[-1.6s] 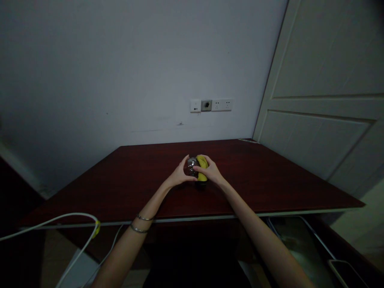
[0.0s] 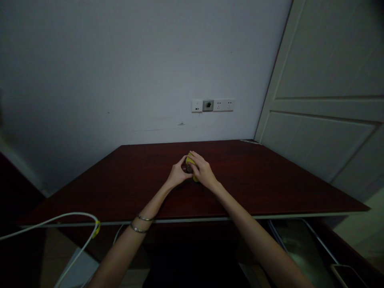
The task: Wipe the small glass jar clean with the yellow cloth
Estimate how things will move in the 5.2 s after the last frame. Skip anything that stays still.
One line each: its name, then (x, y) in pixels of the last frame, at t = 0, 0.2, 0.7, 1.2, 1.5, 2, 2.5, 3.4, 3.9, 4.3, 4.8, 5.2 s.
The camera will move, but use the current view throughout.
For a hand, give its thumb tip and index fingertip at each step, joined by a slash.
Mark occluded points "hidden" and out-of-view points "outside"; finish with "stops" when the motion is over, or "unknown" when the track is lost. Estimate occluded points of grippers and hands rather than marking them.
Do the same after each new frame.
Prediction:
yellow cloth: (193, 166) (196, 167) (195, 166) (194, 165) (196, 167) (202, 167) (202, 166) (198, 168) (197, 167) (202, 168) (199, 164) (201, 164)
left hand: (194, 174)/(190, 156) (196, 176)/(192, 157) (195, 177)/(191, 157) (194, 174)/(189, 157) (195, 176)/(190, 157) (197, 176)/(193, 158) (198, 178)/(195, 160) (198, 175)/(195, 163) (197, 176)/(194, 163) (197, 172)/(195, 162) (189, 161)/(193, 167) (197, 171)/(193, 159)
right hand: (192, 163)/(187, 156) (194, 160)/(190, 155) (194, 164)/(189, 156) (193, 166)/(187, 158) (193, 163)/(189, 157) (197, 158)/(194, 153) (198, 157)/(196, 153) (198, 167)/(192, 160) (196, 166)/(190, 160) (200, 158)/(197, 154) (191, 171)/(196, 152) (193, 165)/(197, 153)

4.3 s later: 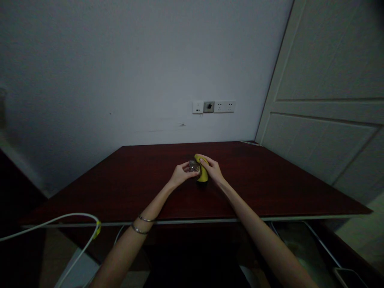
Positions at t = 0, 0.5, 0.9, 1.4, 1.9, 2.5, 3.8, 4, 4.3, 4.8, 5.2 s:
small glass jar: (193, 166) (191, 165) (193, 166) (190, 164) (190, 156) (190, 160) (195, 164) (193, 164) (192, 163) (190, 161) (189, 161)
yellow cloth: (203, 169) (200, 165) (202, 165) (199, 163) (198, 158) (198, 161) (202, 160) (199, 159) (201, 162) stops
left hand: (198, 174)/(196, 163) (190, 162)/(194, 168) (197, 172)/(194, 160) (196, 169)/(192, 158) (197, 160)/(192, 151) (198, 164)/(192, 154) (202, 171)/(197, 155) (201, 170)/(196, 156) (200, 168)/(196, 156) (199, 165)/(195, 157) (198, 164)/(194, 157)
right hand: (201, 160)/(197, 155) (192, 172)/(196, 153) (194, 166)/(198, 155) (194, 162)/(196, 153) (197, 148)/(195, 146) (194, 153)/(193, 150) (195, 155)/(193, 152) (193, 159)/(190, 154) (195, 156)/(192, 152) (194, 158)/(191, 154) (193, 161)/(190, 156)

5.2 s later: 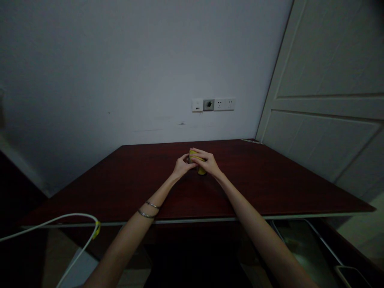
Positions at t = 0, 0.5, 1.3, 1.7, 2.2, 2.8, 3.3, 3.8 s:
yellow cloth: (198, 161) (203, 159) (190, 157) (197, 161) (199, 163) (194, 162) (194, 163) (189, 160)
left hand: (198, 163)/(194, 155) (194, 158)/(194, 154) (186, 155)/(196, 159) (184, 153)/(194, 159) (183, 154)/(195, 160) (182, 156)/(189, 158) stops
right hand: (193, 160)/(190, 155) (204, 147)/(201, 146) (188, 163)/(184, 156) (191, 153)/(188, 148) (194, 153)/(192, 150) (193, 168)/(189, 160) (189, 170)/(182, 165) (184, 164)/(180, 158)

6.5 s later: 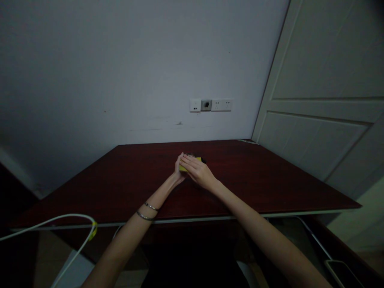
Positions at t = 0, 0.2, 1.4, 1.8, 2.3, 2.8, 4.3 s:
yellow cloth: (190, 164) (191, 160) (193, 158) (193, 162) (192, 162) (191, 167) (199, 161)
right hand: (187, 170)/(179, 162) (193, 163)/(186, 153) (195, 162)/(188, 151) (193, 167)/(186, 156) (193, 164)/(186, 155) (191, 171)/(185, 161) (196, 157)/(189, 151)

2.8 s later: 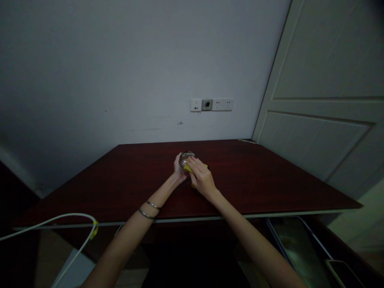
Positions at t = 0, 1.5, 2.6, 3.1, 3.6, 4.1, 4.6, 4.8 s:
small glass jar: (187, 160) (189, 162) (188, 158) (192, 164) (193, 161) (194, 159) (196, 162) (198, 164)
yellow cloth: (192, 167) (200, 161) (193, 167) (198, 160) (192, 159) (199, 161) (203, 164) (204, 167)
left hand: (182, 153)/(190, 157) (183, 152)/(194, 161) (182, 155)/(190, 157) (188, 154)/(197, 161) (191, 157)/(194, 154) (197, 160)/(193, 151) (200, 171)/(196, 153) (199, 174)/(198, 155)
right hand: (192, 171)/(186, 161) (197, 157)/(190, 151) (190, 173)/(180, 166) (199, 157)/(195, 147) (191, 162)/(188, 151) (202, 152)/(199, 146) (203, 152)/(200, 150) (201, 153)/(199, 153)

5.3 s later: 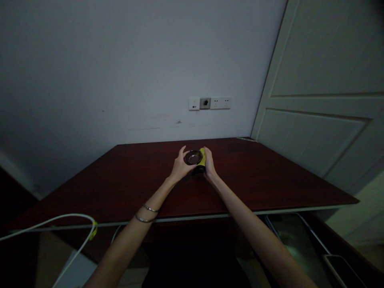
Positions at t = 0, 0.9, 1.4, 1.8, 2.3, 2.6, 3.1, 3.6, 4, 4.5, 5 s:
left hand: (196, 165)/(186, 145) (195, 165)/(189, 150) (197, 167)/(193, 151) (198, 176)/(197, 155) (195, 167)/(192, 154) (194, 165)/(189, 150) (197, 173)/(196, 155) (195, 165)/(190, 152) (195, 167)/(189, 151) (197, 173)/(194, 153) (195, 164)/(189, 150)

